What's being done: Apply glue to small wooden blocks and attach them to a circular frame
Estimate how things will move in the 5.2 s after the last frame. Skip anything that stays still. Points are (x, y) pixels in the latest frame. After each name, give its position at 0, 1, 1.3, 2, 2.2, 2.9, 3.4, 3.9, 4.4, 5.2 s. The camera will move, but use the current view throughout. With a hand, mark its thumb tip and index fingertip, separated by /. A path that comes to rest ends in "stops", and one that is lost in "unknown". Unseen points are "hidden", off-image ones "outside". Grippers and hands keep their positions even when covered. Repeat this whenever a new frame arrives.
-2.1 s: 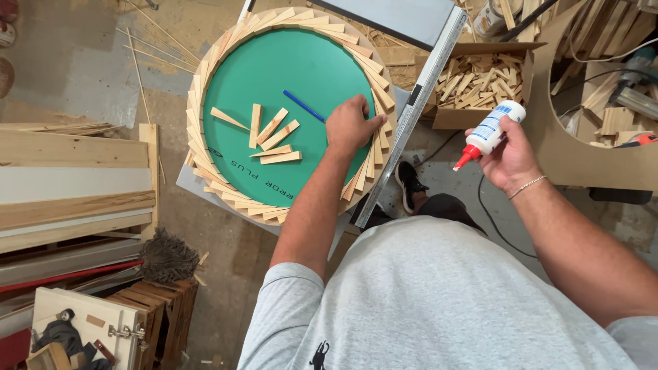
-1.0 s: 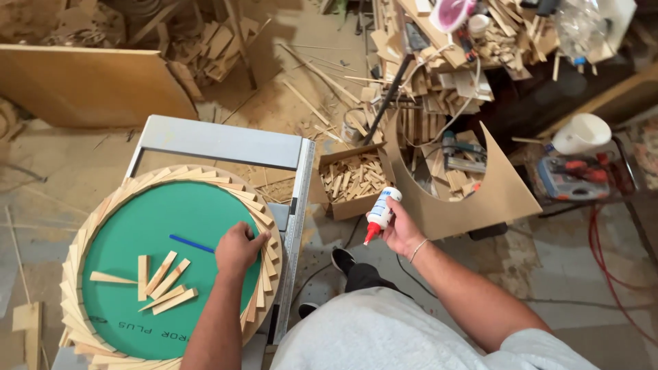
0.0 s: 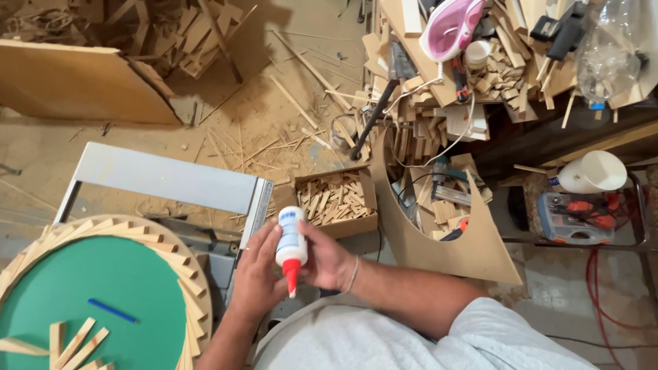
white glue bottle with red cap: (291, 243) (130, 359) outside outside outside outside outside outside outside outside
small square wooden block: hidden hidden hidden (304, 237) (250, 305) (221, 325) (210, 334) (214, 332) (221, 334) (216, 337)
left hand: (299, 269)/(279, 229) (171, 350)/(141, 351) outside outside/(126, 369) outside outside outside outside outside outside
right hand: (299, 222)/(276, 234) (357, 142)/(366, 133) unknown

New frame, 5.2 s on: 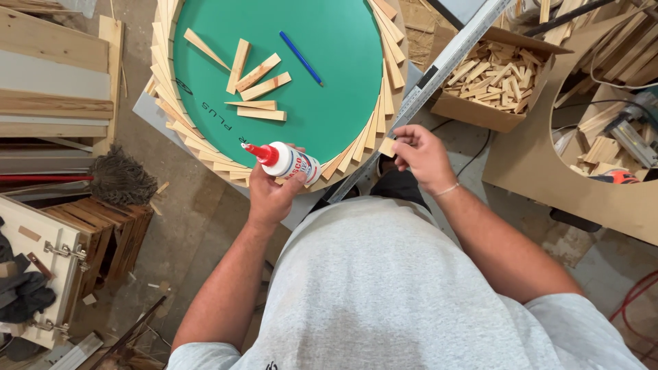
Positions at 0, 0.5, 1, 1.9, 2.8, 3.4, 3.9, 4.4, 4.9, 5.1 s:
white glue bottle with red cap: (288, 163) (289, 159) (292, 158) (322, 243) (298, 246) (295, 263) (283, 241) (261, 269) (325, 107) (326, 109)
small square wooden block: (388, 147) (381, 141) (387, 138) hidden hidden hidden hidden (403, 186) (446, 159) (446, 135)
left hand: (306, 176)/(293, 148) (309, 174)/(295, 146) (312, 173)/(298, 145) (346, 254)/(321, 225) (308, 243)/(292, 247) (303, 260)/(296, 259) (292, 240)/(281, 239) (281, 273)/(254, 264) (348, 133)/(320, 107) (350, 131)/(316, 104)
right hand: (394, 145)/(397, 135) (382, 149)/(381, 149) (388, 143)/(392, 134) (433, 196)/(434, 198) (365, 175)/(369, 164) (349, 130)/(347, 123) (358, 150)/(360, 148) (404, 190)/(403, 184) (458, 170)/(455, 154) (451, 149)/(454, 127)

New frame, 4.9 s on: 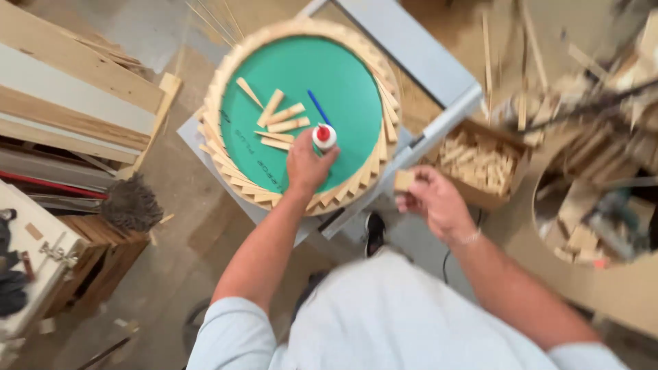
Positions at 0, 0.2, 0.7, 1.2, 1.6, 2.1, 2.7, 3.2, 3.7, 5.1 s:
small square wooden block: (404, 181) (407, 167) (346, 211) (348, 213) (348, 206) (346, 205) (345, 205) (345, 205) (346, 205) (358, 196)
left hand: (337, 156)/(320, 135) (339, 156)/(317, 134) (345, 213)/(346, 209) (335, 212)/(335, 203) (331, 209)/(346, 188) (334, 207)/(342, 188) (331, 203)/(349, 187) (331, 202)/(349, 187) (332, 202)/(350, 186) (352, 193)/(352, 186)
right hand: (412, 189)/(411, 179) (409, 176)/(413, 162) (352, 214)/(353, 203) (349, 217)/(351, 217) (349, 207)/(355, 209) (348, 204)/(353, 207) (347, 204)/(352, 207) (347, 204)/(352, 207) (347, 205)/(353, 208) (360, 194)/(364, 198)

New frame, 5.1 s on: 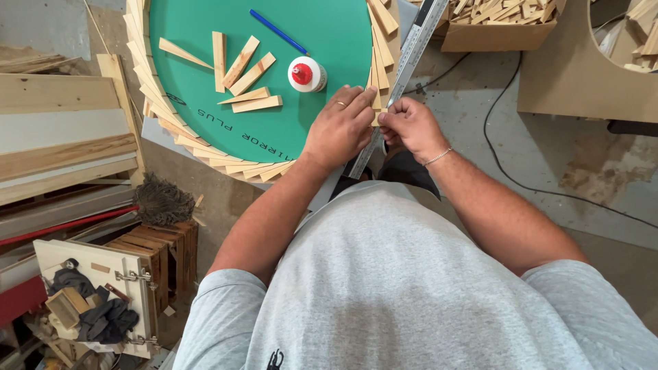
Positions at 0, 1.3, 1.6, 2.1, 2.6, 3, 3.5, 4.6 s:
small square wooden block: (377, 118) (385, 97) (386, 97) (386, 96) (403, 79) (396, 76) (393, 71) (401, 66)
left hand: (371, 124)/(368, 116) (386, 110)/(378, 107) (386, 106)/(379, 108) (387, 103)/(380, 105) (394, 106)/(385, 95) (387, 85)/(387, 81) (393, 83)/(391, 90) (390, 79)/(390, 85)
right hand: (379, 115)/(385, 116) (388, 95)/(394, 97) (388, 95)/(394, 96) (387, 96)/(392, 96) (402, 79)/(410, 80) (393, 75)/(404, 78) (392, 74)/(405, 76) (381, 45)/outside

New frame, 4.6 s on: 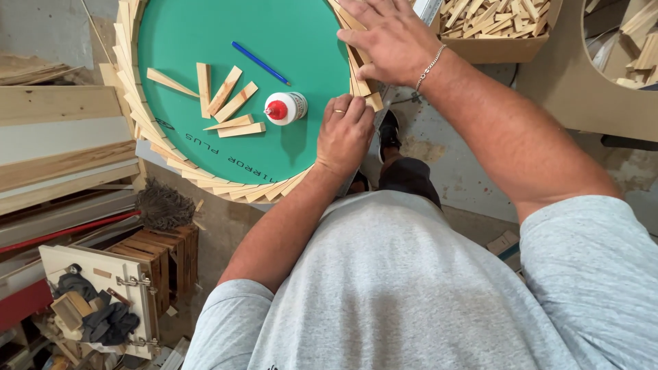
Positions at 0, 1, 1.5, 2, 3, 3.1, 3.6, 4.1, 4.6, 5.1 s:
small square wooden block: (375, 102) hidden hidden (380, 100) (343, 171) (342, 170) (339, 170) (337, 171) (337, 171) (331, 177)
left hand: (365, 113)/(366, 119) (368, 112)/(366, 117) (368, 112)/(369, 116) (368, 116)/(366, 119) (325, 185)/(325, 162) (326, 184)/(324, 163) (325, 180)/(324, 164) stops
right hand: (359, 78)/(343, 35) (359, 79)/(373, 84) (370, 87)/(364, 76) (382, 91)/(390, 81) (349, 173)/(357, 164) (348, 171)/(356, 164) (348, 168)/(353, 164) (346, 168)/(352, 164) (344, 171)/(351, 162) (354, 156)/(351, 148)

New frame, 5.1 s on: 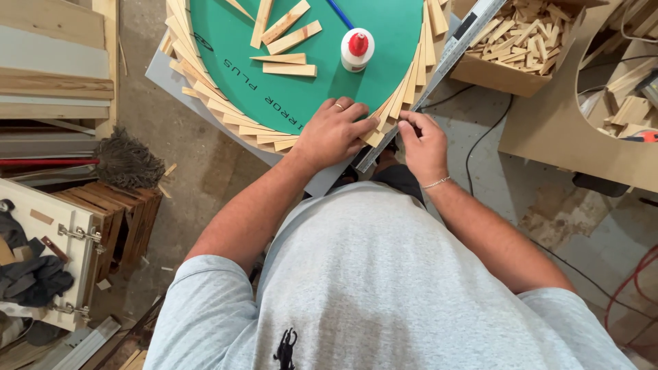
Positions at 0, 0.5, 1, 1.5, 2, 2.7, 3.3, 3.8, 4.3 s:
left hand: (361, 140)/(372, 125) (360, 141)/(371, 127) (361, 143)/(374, 125) (362, 143)/(374, 124) (361, 143)/(376, 122) (369, 149)/(375, 124) (389, 132)/(398, 108) (336, 134)/(336, 131) (384, 177)/(387, 120)
right hand: (400, 123)/(399, 114) (411, 114)/(416, 101) (420, 82)/(427, 69) (416, 85)/(425, 70) (408, 85)/(407, 74) (416, 88)/(415, 73) (411, 89)/(408, 79) (396, 148)/(398, 137) (386, 134)/(395, 88)

